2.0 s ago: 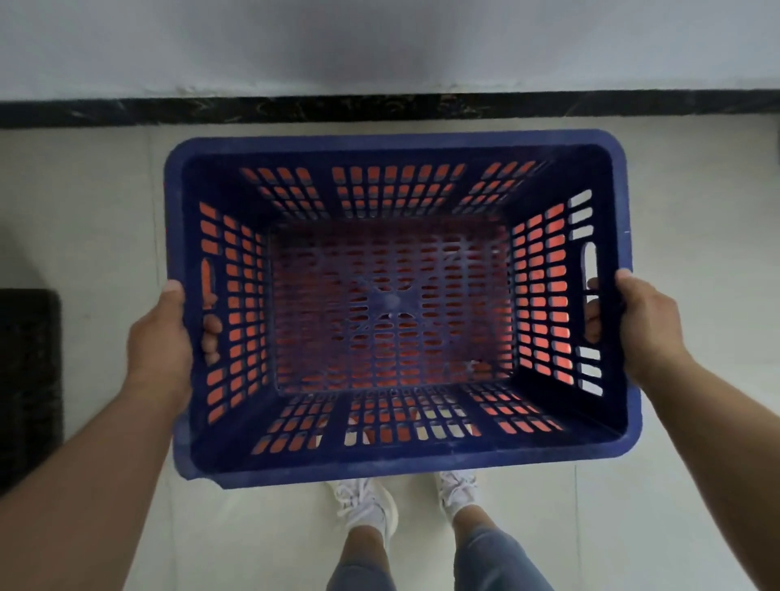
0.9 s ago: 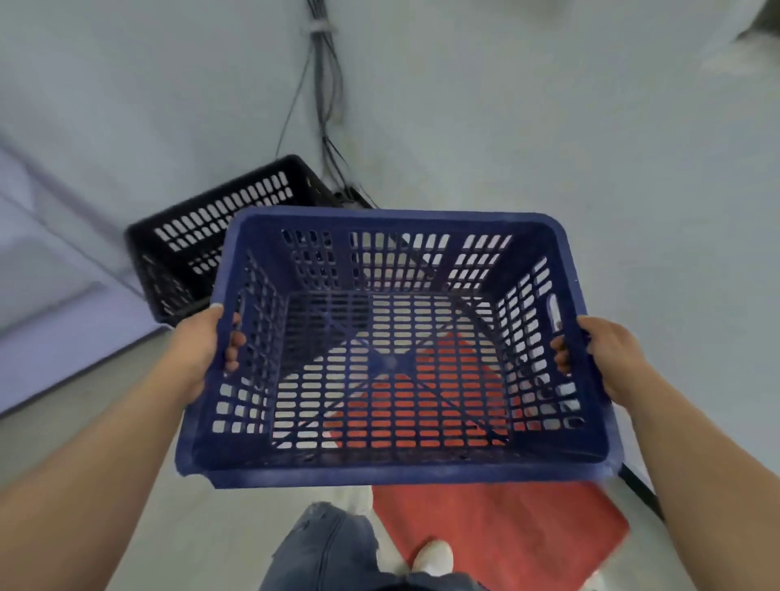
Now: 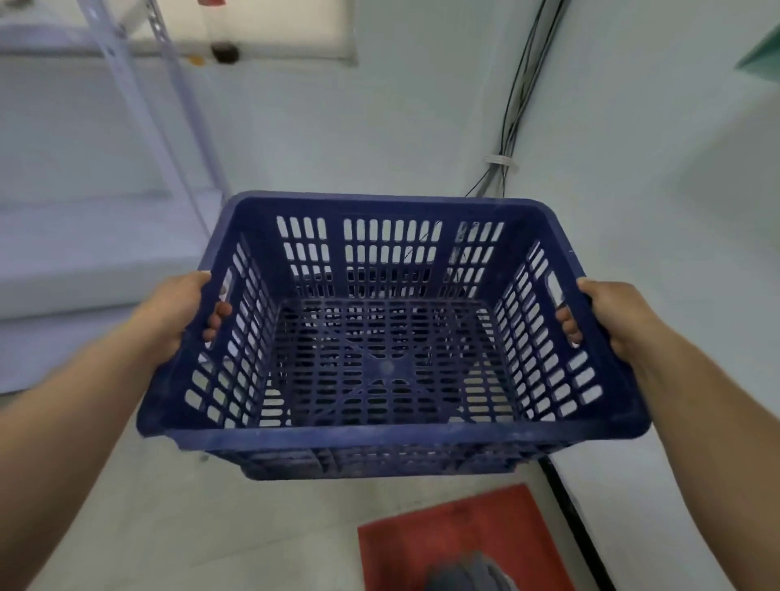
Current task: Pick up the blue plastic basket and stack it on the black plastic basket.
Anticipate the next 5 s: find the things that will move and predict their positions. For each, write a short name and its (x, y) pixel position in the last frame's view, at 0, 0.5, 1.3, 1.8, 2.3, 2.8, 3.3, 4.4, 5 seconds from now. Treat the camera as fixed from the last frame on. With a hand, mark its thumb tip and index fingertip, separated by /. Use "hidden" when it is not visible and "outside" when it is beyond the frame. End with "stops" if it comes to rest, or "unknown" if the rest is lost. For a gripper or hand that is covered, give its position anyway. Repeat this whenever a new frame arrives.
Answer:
blue plastic basket: (390, 339) (383, 262) (372, 265) (375, 269) (376, 273) (375, 274) (380, 274) (379, 269) (367, 272)
left hand: (208, 275)/(226, 291) (236, 223)/(250, 234) (253, 228)/(266, 237) (251, 233)/(266, 243) (249, 235)/(261, 248) (250, 238)/(261, 252) (256, 237)/(266, 252) (262, 233)/(243, 233) (355, 219)/(331, 205)
right hand: (575, 279)/(557, 302) (511, 197)/(501, 217) (479, 213)/(472, 228) (481, 215)/(475, 234) (482, 219)/(477, 233) (483, 220)/(476, 236) (490, 222)/(483, 240) (479, 216)/(493, 209) (437, 214)/(448, 216)

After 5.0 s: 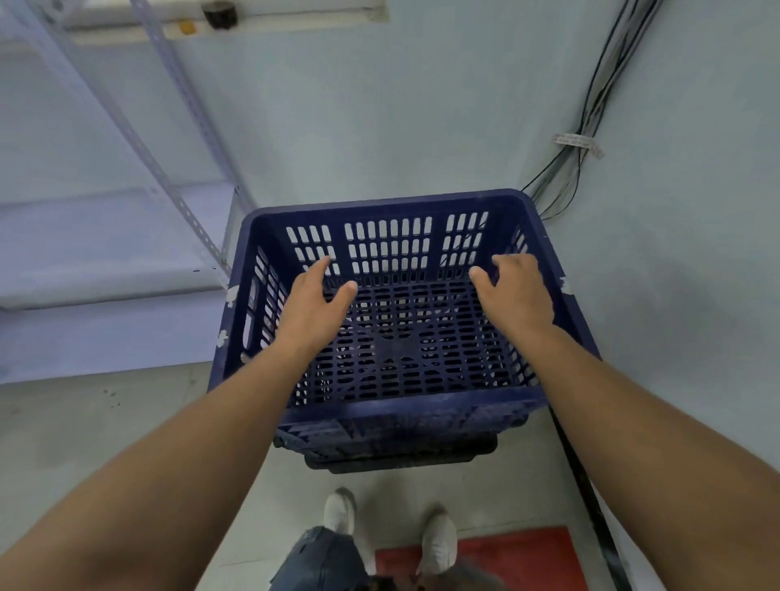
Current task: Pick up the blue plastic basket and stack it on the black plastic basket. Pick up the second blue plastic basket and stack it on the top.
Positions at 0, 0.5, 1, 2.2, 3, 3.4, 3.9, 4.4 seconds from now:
left hand: (354, 279)/(327, 251) (369, 300)/(375, 281) (479, 465)/(502, 473) unknown
right hand: (475, 265)/(492, 261) (553, 353)/(525, 386) outside unknown

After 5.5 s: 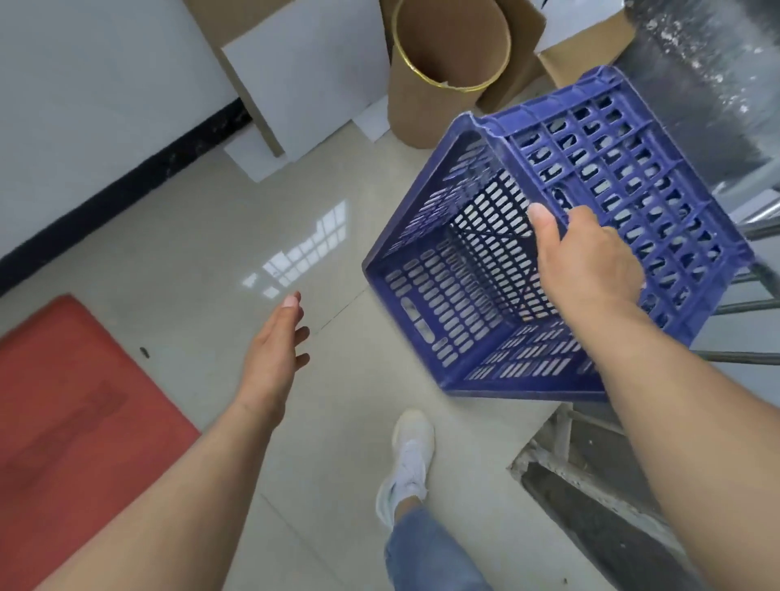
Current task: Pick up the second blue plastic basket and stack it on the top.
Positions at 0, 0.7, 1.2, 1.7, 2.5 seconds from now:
blue plastic basket: (548, 250) (283, 358) (90, 451) outside outside
left hand: (286, 297)/(292, 288) outside/(62, 509) outside outside outside
right hand: (542, 204)/(572, 226) (88, 250)/(183, 321) outside outside outside

